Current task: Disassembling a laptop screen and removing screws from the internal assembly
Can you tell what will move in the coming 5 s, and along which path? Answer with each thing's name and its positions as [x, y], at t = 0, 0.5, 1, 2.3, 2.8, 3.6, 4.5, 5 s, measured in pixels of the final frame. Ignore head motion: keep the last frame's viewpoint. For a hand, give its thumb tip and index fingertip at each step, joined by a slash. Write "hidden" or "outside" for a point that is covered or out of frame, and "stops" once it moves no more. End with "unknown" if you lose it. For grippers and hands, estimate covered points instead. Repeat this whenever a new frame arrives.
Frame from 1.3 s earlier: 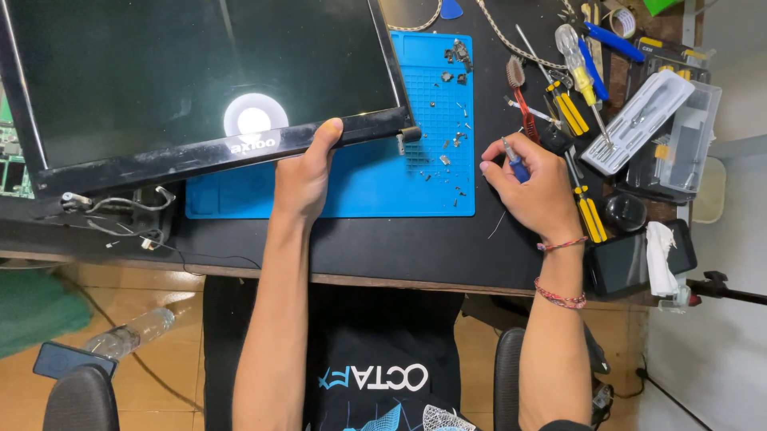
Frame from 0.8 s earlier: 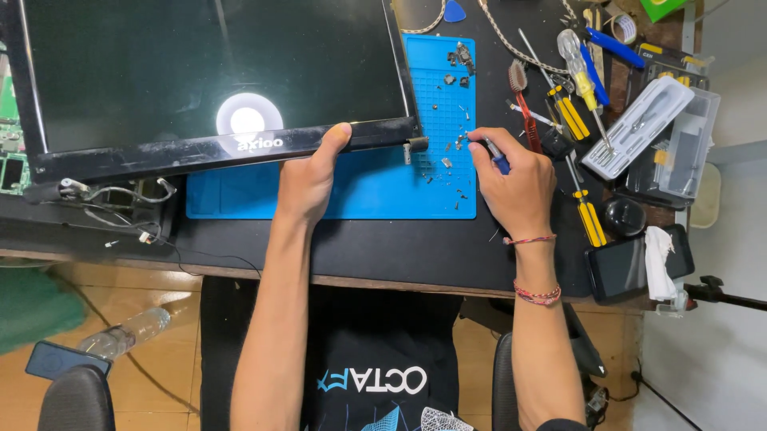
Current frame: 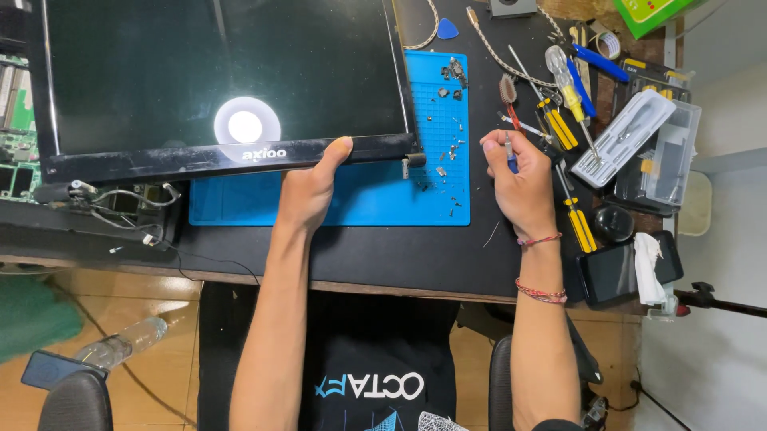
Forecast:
black Axioo laptop screen: [225, 65] [227, 70] [239, 66] [255, 128] [260, 122] stops
small blue-handled screwdriver: [509, 156] [471, 102] [438, 94] [456, 87] [435, 85] [434, 190] [427, 222] [452, 218]
left hand: [357, 140]/[346, 145] [356, 142]/[344, 151] [354, 139]/[346, 153] [339, 221]/[339, 221] [338, 203]/[339, 204] [353, 229]/[359, 209] [378, 231]/[376, 232] [372, 233]/[371, 232]
right hand: [489, 142]/[482, 144] [445, 106]/[447, 105] [438, 101]/[439, 100] [445, 94]/[442, 94] [439, 96]/[441, 95] [399, 189]/[397, 186] [391, 225]/[391, 216] [424, 219]/[420, 199]

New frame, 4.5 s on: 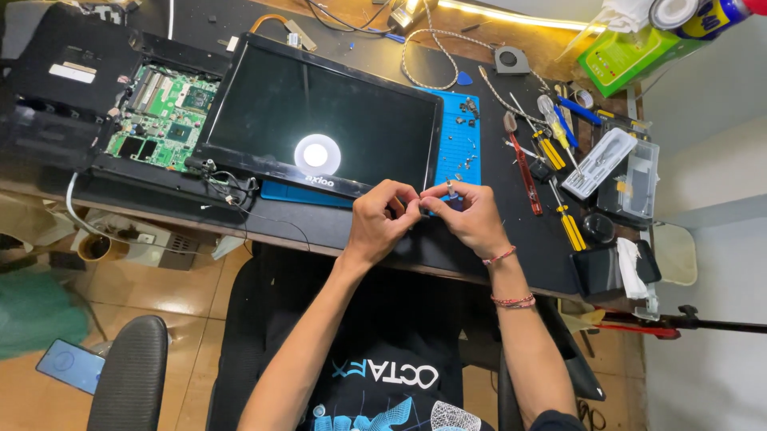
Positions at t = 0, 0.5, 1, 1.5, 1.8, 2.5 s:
small blue-handled screwdriver: [454, 196] [474, 192] [461, 207] [453, 205] stops
right hand: [426, 197]/[426, 192] [453, 192]/[450, 177] [442, 209]/[435, 196] [433, 208]/[427, 196] stops

